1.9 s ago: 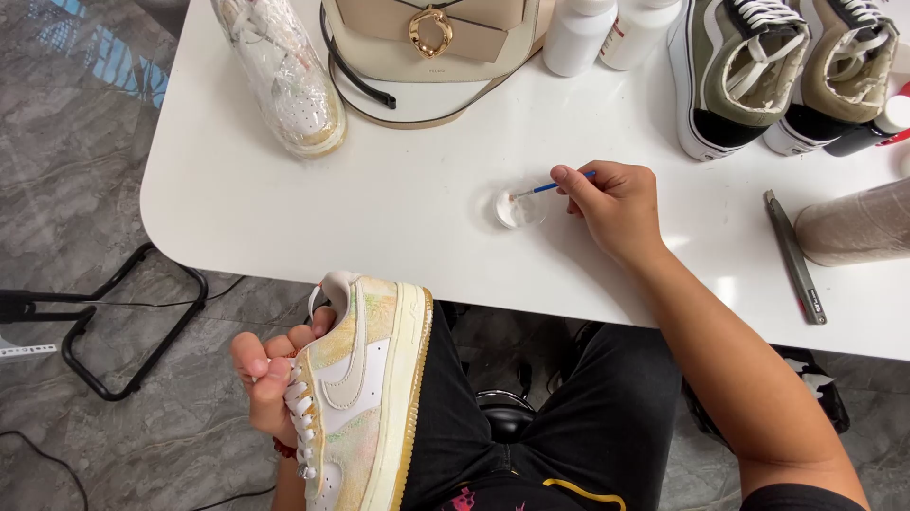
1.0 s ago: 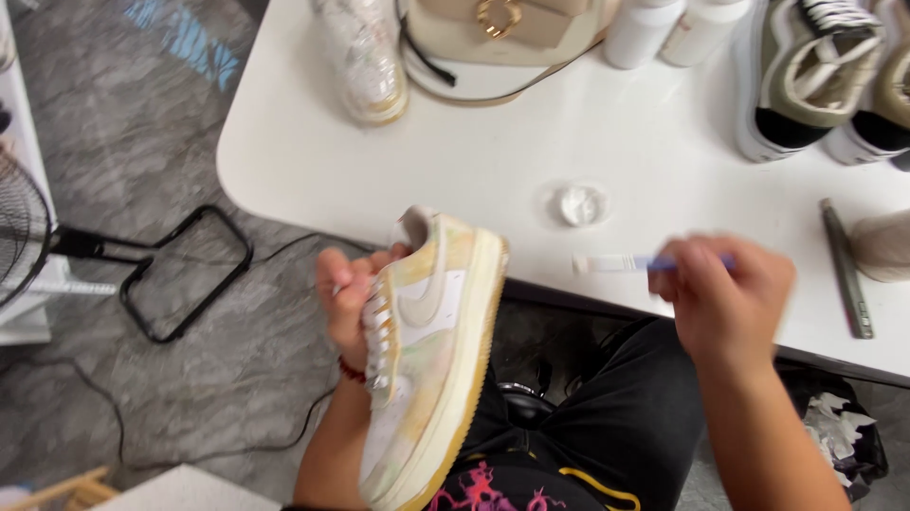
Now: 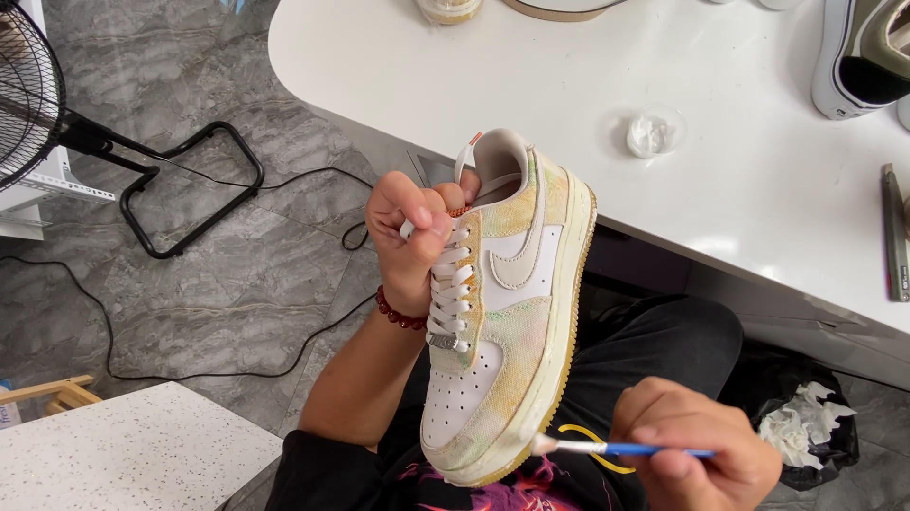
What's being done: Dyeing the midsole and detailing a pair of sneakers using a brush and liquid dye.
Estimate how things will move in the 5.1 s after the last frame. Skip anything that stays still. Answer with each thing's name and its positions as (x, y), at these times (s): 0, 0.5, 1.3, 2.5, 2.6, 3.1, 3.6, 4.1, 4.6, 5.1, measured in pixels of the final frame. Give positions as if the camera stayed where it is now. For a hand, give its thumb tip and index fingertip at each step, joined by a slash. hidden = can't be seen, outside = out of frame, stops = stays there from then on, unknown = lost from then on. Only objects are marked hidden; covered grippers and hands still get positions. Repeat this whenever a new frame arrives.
pastel tie-dye Nike sneaker: (508, 305) (506, 308) (503, 311) (382, 378) (380, 378) (398, 370) (508, 329) (594, 325) (639, 315) (644, 322)
blue-handled paintbrush: (620, 449) (601, 442) (607, 421) (537, 329) (533, 330) (565, 332) (675, 345) (738, 422) (822, 445) (767, 474)
left hand: (444, 218)/(421, 224) (441, 227)/(414, 232) (434, 229)/(408, 235) (278, 322)/(262, 349) (278, 327)/(261, 356) (302, 312)/(279, 339) (441, 239)/(421, 256) (557, 227)/(539, 233) (616, 215)/(611, 214) (606, 226)/(587, 220)
right hand: (671, 448)/(652, 422) (656, 439)/(635, 420) (658, 414)/(634, 397) (566, 312)/(553, 326) (559, 314)/(546, 328) (600, 318)/(581, 333) (718, 341)/(686, 351) (787, 438)/(758, 425) (884, 475)/(842, 456) (825, 499)/(790, 474)

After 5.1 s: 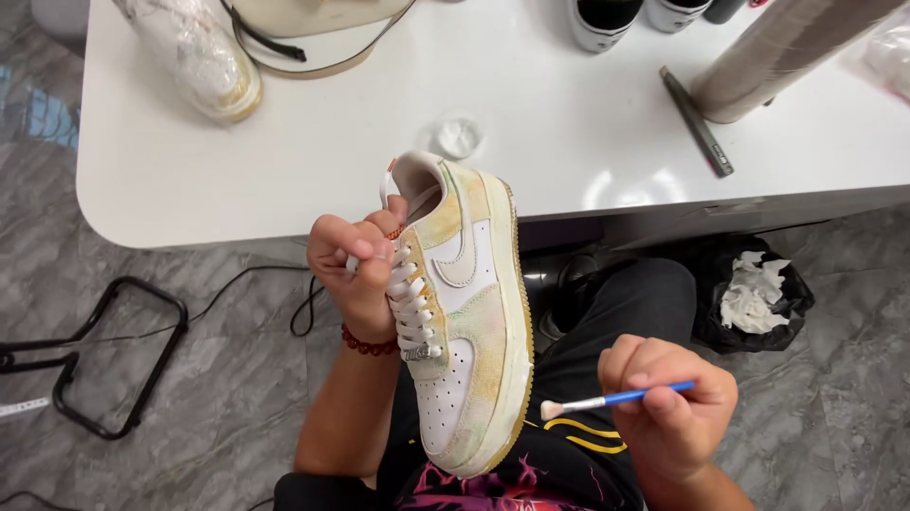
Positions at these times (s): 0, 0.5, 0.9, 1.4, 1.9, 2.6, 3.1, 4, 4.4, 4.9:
pastel tie-dye Nike sneaker: (462, 312) (462, 296) (463, 304) (469, 311) (469, 314) (475, 321) (467, 322) (464, 331) (456, 337) (430, 329)
blue-handled paintbrush: (616, 399) (588, 385) (595, 372) (596, 330) (593, 349) (586, 310) (602, 277) (601, 268) (602, 274) (606, 338)
left hand: (388, 245)/(363, 250) (385, 239)/(361, 248) (388, 243)/(362, 252) (394, 252)/(369, 257) (391, 251)/(367, 258) (408, 261)/(380, 265) (401, 263)/(373, 263) (401, 269)/(371, 272) (393, 276)/(364, 279) (356, 261)/(327, 266)
right hand: (663, 400)/(636, 388) (623, 381)/(603, 370) (632, 368)/(615, 357) (629, 332)/(616, 326) (637, 336)/(620, 328) (624, 305)/(608, 304) (637, 276)/(621, 275) (637, 271)/(620, 270) (641, 273)/(623, 272) (650, 335)/(626, 342)

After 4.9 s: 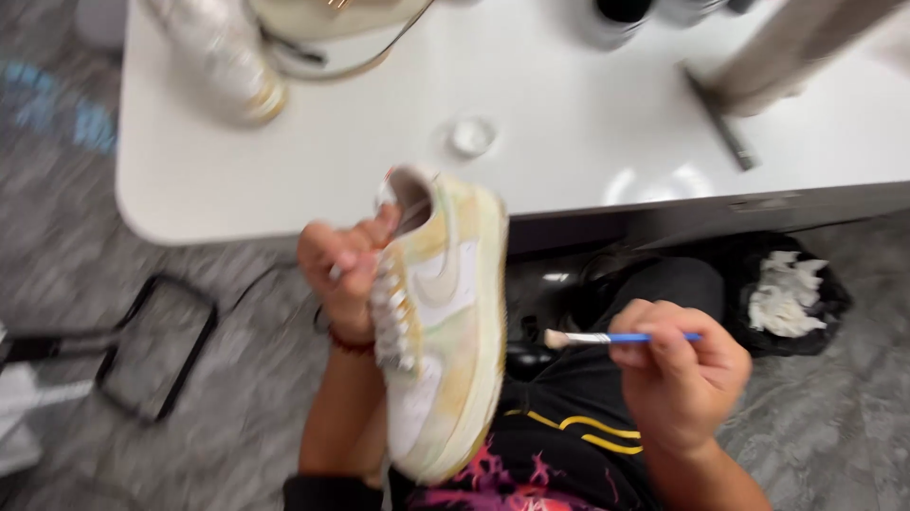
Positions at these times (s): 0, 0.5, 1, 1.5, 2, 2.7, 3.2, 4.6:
pastel tie-dye Nike sneaker: (444, 324) (442, 300) (446, 295) (452, 298) (452, 303) (459, 320) (458, 321) (452, 326)
blue-handled paintbrush: (621, 338) (578, 411) (587, 396) (587, 402) (582, 367) (577, 347) (577, 308) (597, 278)
left hand: (372, 256)/(344, 260) (368, 252)/(347, 262) (373, 251)/(351, 261) (373, 254)/(348, 263) (377, 263)/(349, 273) (387, 271)/(357, 282) (387, 275)/(355, 284) (386, 273)/(360, 275)
right hand: (667, 336)/(642, 342) (614, 406)/(598, 391) (629, 397)/(612, 382) (636, 392)/(615, 380) (625, 364)/(605, 357) (618, 340)/(599, 337) (616, 307)/(597, 309) (632, 282)/(613, 285)

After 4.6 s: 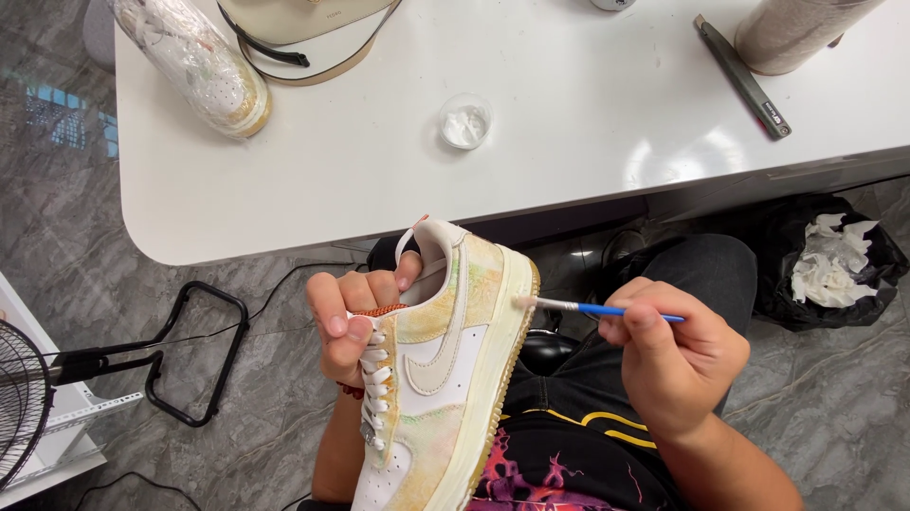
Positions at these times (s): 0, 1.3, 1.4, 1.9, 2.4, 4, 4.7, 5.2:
pastel tie-dye Nike sneaker: (441, 372) (437, 375) (437, 376) (429, 383) (427, 385) (418, 395) stops
blue-handled paintbrush: (597, 309) (595, 340) (597, 353) (593, 346) (614, 330) (608, 315) (608, 334) (606, 337)
left hand: (368, 320)/(340, 327) (366, 311)/(341, 317) (367, 313)/(342, 318) (360, 318)/(338, 326) (365, 320)/(341, 326) (350, 333)/(326, 342) (344, 334)/(319, 343) (345, 331)/(318, 340)
right hand: (636, 315)/(616, 316) (628, 340)/(619, 337) (635, 347)/(625, 341) (636, 341)/(624, 336) (655, 327)/(637, 332) (652, 313)/(630, 321) (646, 340)/(627, 340) (655, 331)/(632, 335)

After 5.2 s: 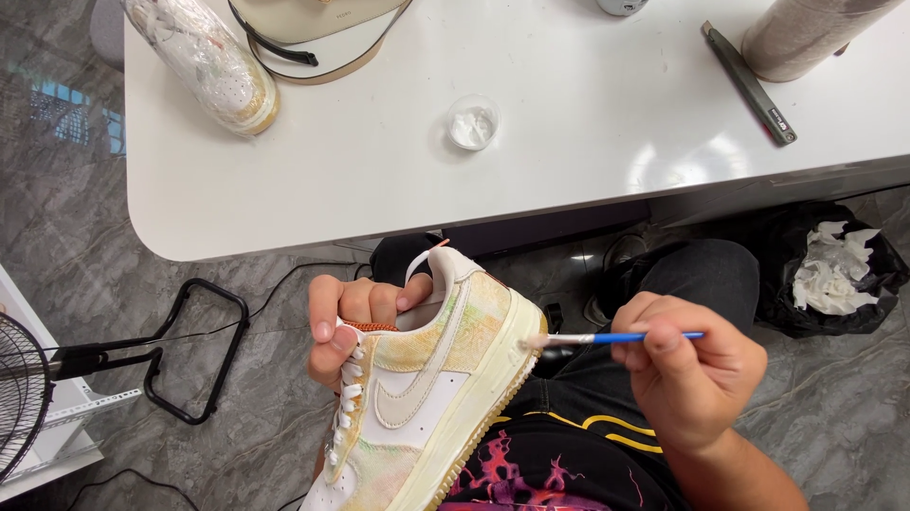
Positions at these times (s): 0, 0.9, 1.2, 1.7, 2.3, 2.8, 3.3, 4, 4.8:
pastel tie-dye Nike sneaker: (422, 390) (436, 376) (438, 375) (436, 374) (435, 370) (428, 376) (419, 381) (374, 375) (302, 397)
blue-handled paintbrush: (611, 338) (598, 342) (561, 408) (547, 413) (543, 430) (543, 419) (575, 371) (628, 306) (587, 315)
left hand: (352, 327)/(325, 336) (362, 328)/(329, 338) (366, 327)/(331, 342) (365, 322)/(331, 336) (365, 316)/(331, 329) (355, 315)/(327, 324) (347, 321)/(319, 332) (300, 330)/(266, 345) (295, 379)/(337, 286)
right hand: (660, 332)/(637, 336) (632, 346)/(628, 331) (582, 416)/(599, 394) (565, 434)/(587, 410) (568, 451)/(583, 424) (577, 431)/(593, 407) (623, 354)/(620, 349) (680, 302)/(654, 311) (639, 318)/(611, 313)

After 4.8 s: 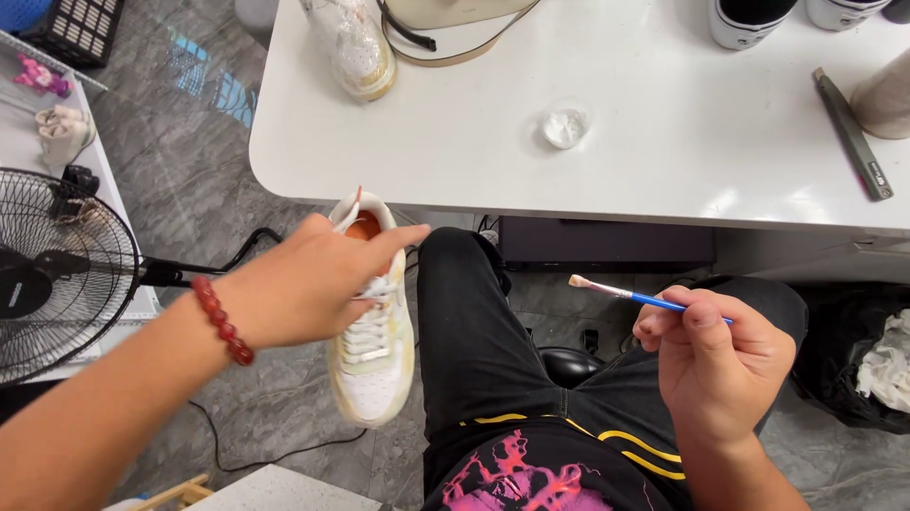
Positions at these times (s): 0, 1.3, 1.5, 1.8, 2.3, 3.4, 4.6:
pastel tie-dye Nike sneaker: (373, 315) (386, 322) (397, 294) (435, 329) (469, 342) (416, 303) (471, 330)
blue-handled paintbrush: (650, 299) (645, 313) (643, 323) (655, 378) (663, 192) (603, 112) (595, 365)
left hand: (367, 301)/(425, 222) (398, 279)/(387, 261) (378, 323)/(374, 291) (401, 356)/(426, 325) (415, 371)/(427, 358) (384, 336)/(391, 332) (408, 371)/(429, 359)
right hand: (703, 309)/(673, 302) (699, 312)/(670, 317) (696, 324)/(666, 324) (723, 373)/(681, 362) (708, 185)/(696, 192) (623, 87)/(615, 117) (668, 356)/(641, 342)

